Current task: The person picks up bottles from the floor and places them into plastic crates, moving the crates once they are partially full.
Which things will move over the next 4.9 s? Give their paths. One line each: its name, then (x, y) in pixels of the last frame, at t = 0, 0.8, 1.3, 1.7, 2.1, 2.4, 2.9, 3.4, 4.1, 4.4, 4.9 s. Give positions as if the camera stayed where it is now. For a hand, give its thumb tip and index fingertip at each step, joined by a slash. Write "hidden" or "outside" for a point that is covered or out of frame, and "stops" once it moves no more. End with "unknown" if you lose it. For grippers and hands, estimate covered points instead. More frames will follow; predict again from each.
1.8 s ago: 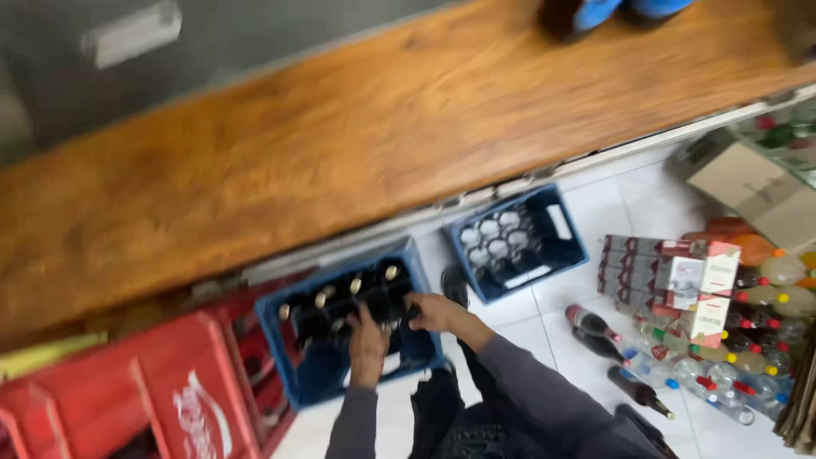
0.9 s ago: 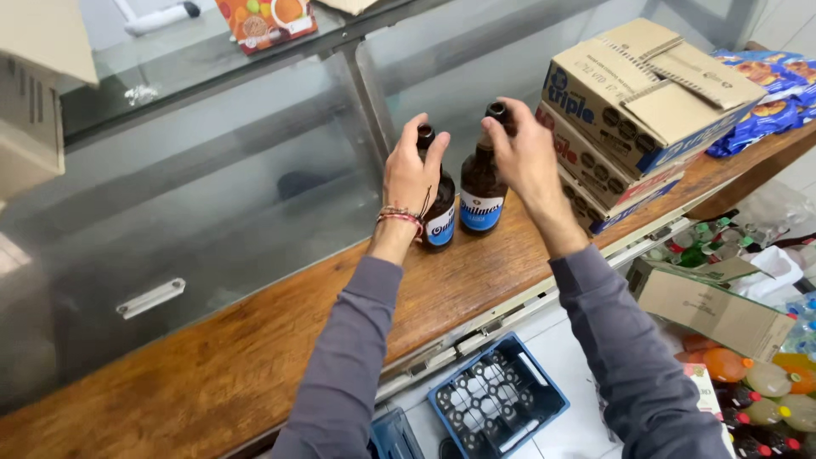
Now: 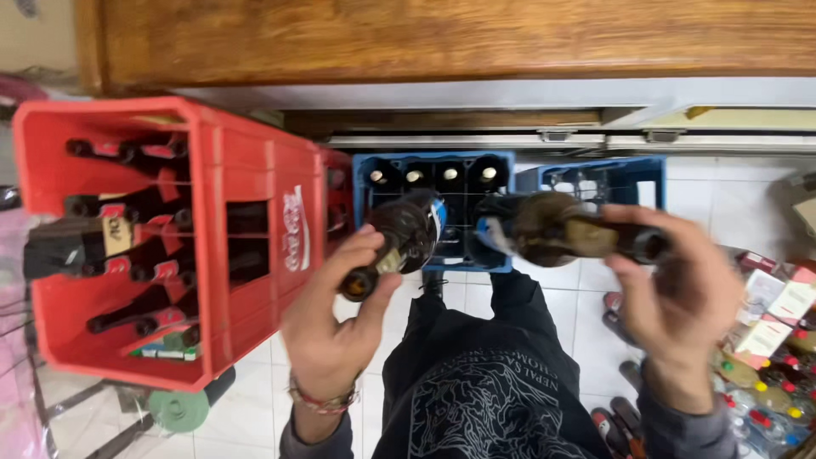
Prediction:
open brown Quilmes bottle: (402, 238) (375, 252) (378, 249) (361, 241) (358, 233) (361, 232) hidden hidden hidden hidden hidden
open brown Quilmes bottle: (555, 229) (427, 244) (403, 244) (399, 234) (403, 236) (412, 240) stops
gold-capped beer bottle: (643, 383) (643, 383) (643, 383) (643, 383) (643, 383) (643, 383) (643, 383) (643, 383) (647, 383) (646, 385) (673, 434)
gold-capped beer bottle: hidden hidden (633, 421) (633, 421) (633, 421) (633, 421) (633, 421) (633, 421) (639, 422) (635, 419) outside
left hand: (399, 275)/(375, 252) (376, 270)/(361, 257) (380, 259)/(373, 249) (364, 253)/(362, 240) (362, 246)/(362, 234) (366, 245)/(365, 231) (443, 275)/(450, 256) (581, 374)/(576, 361) (638, 388)/(641, 375) (636, 387)/(640, 379) (650, 437)/(658, 426)
right hand: (614, 255)/(641, 215) (416, 254)/(420, 236) (399, 261)/(399, 245) (389, 247)/(386, 238) (382, 243)/(380, 237) (411, 266)/(414, 254) (525, 410)/(522, 401) (589, 437)/(581, 429) (639, 427)/(638, 436) (632, 420)/(629, 426) outside

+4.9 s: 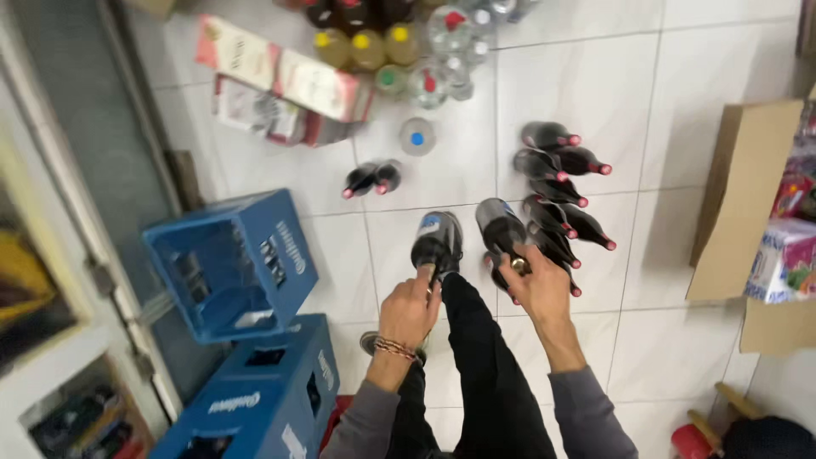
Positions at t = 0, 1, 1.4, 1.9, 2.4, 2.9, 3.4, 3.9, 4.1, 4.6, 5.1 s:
gold-capped beer bottle: (436, 245) outside outside outside outside outside outside hidden hidden hidden hidden
gold-capped beer bottle: (502, 233) outside outside outside (259, 448) outside outside hidden hidden hidden hidden
blue plastic Quilmes crate: (233, 265) (233, 265) (233, 265) (233, 265) (233, 265) (233, 265) (233, 265) (236, 272) (248, 270) (170, 382) outside
left hand: (438, 286)/(426, 269) outside outside outside outside/(282, 457) outside (270, 441)/(264, 427) (293, 321)/(283, 323) (302, 320)/(289, 319) outside/(222, 456) outside
right hand: (501, 258)/(515, 252) outside outside outside (291, 425)/(284, 415) outside (292, 371)/(315, 350) (251, 213)/(221, 185) (260, 196)/(258, 189) (235, 273)/(238, 244) outside

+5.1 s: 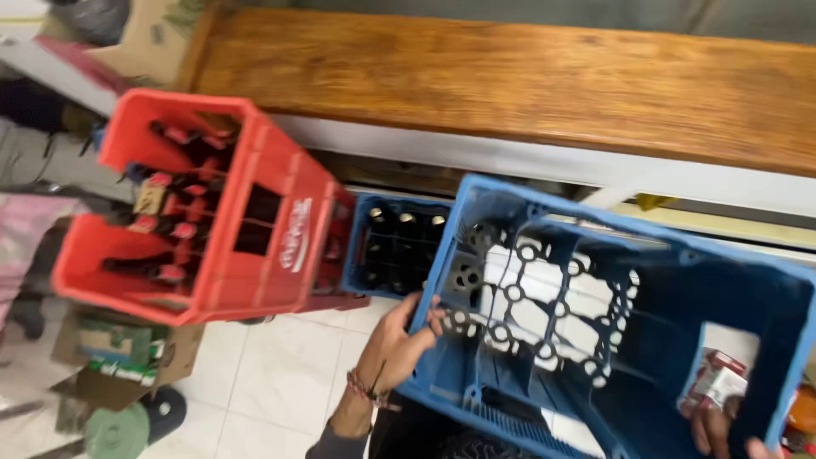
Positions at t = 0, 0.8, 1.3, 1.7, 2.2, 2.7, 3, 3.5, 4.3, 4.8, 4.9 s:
blue plastic Quilmes crate: (599, 325) (407, 236) (391, 269) stops
red-capped beer bottle: hidden hidden hidden outside outside outside outside outside outside (330, 458) (330, 397)
left hand: (434, 330)/(440, 311) (309, 255)/(314, 228) (330, 244)/(297, 206) (433, 315)/(449, 289) outside outside outside outside outside outside (345, 416)/(329, 418)
right hand: (730, 453)/(708, 430) (496, 283)/(497, 261) (487, 251)/(517, 241) (459, 368)/(481, 348) outside outside outside outside outside outside outside

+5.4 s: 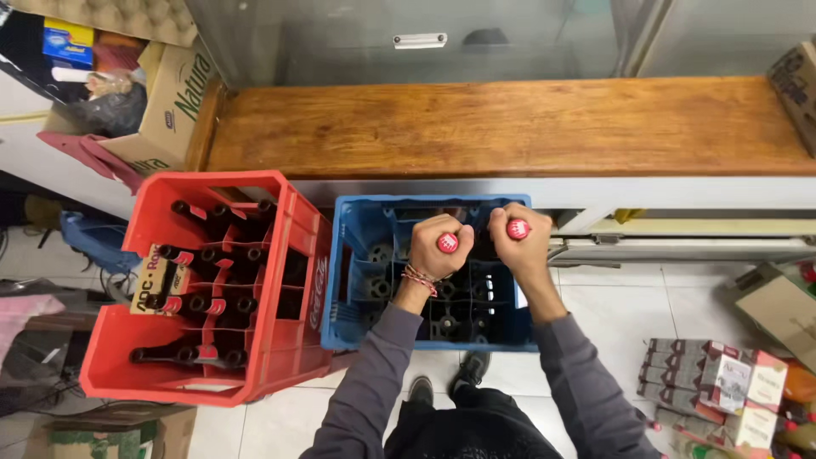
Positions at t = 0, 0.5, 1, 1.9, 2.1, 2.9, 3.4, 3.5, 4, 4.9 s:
red-capped beer bottle: (445, 240) (442, 236) (439, 241) (469, 256) stops
red-capped beer bottle: (507, 231) (481, 237) (484, 234) (508, 254) stops
red-capped beer bottle: outside outside outside outside outside outside outside outside outside (393, 340)
red-capped beer bottle: outside outside outside outside outside outside outside outside outside (489, 330)
left hand: (468, 227)/(455, 249) (457, 220)/(453, 237) (458, 250)/(439, 232) outside outside outside outside outside outside (420, 312)/(409, 336)
right hand: (494, 208)/(497, 239) (475, 220)/(474, 233) (460, 235)/(489, 228) outside outside outside outside outside outside (494, 300)/(508, 342)

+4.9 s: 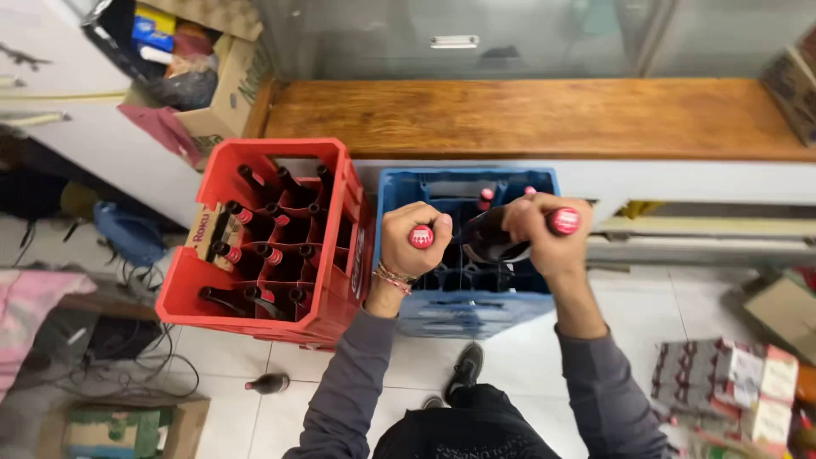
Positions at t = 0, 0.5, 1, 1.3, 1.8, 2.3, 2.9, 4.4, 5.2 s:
red-capped beer bottle: (421, 240) (418, 210) (409, 214) (401, 227) (415, 234) stops
red-capped beer bottle: (507, 232) (471, 196) (445, 221) (437, 228) (451, 234) stops
left hand: (446, 213)/(434, 239) (429, 192)/(426, 211) (420, 197)/(417, 212) (411, 209)/(409, 220) (463, 245)/(448, 231) (556, 443)/(580, 412) outside outside outside
right hand: (512, 201)/(524, 241) (449, 181)/(456, 208) (430, 212)/(434, 223) (421, 219)/(426, 227) (446, 251)/(441, 249) outside outside outside outside

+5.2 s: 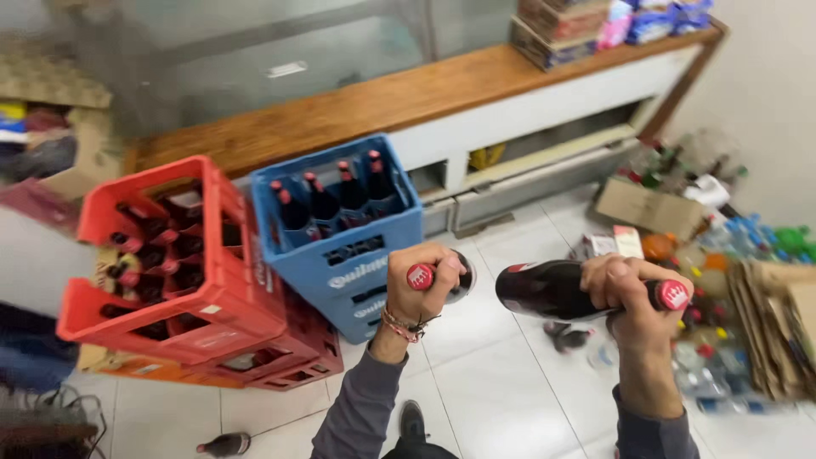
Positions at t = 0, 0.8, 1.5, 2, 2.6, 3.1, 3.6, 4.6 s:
red-capped beer bottle: (440, 274) (331, 172) (359, 203) (366, 215) (375, 190) (375, 190) hidden hidden
red-capped beer bottle: (574, 291) (383, 158) (393, 200) (397, 210) (404, 182) (404, 182) hidden hidden
red-capped beer bottle: (566, 320) (566, 320) (566, 320) (566, 320) (566, 320) (566, 320) (566, 320) (573, 293)
red-capped beer bottle: (568, 334) (568, 334) (568, 334) (568, 334) (568, 334) (568, 334) (568, 334) (601, 325)
left hand: (456, 257)/(457, 283) (348, 160)/(346, 178) (375, 199)/(370, 208) (380, 221)/(373, 215) (429, 261)/(437, 261) (564, 358)/(577, 338) (569, 312)/(559, 297) (595, 292)/(584, 294)
right hand: (612, 267)/(615, 306) (375, 139)/(386, 162) (381, 194)/(386, 204) (381, 213)/(401, 211) (472, 301)/(460, 301) (616, 374)/(564, 337) (570, 328)/(568, 340) (619, 310)/(610, 318)

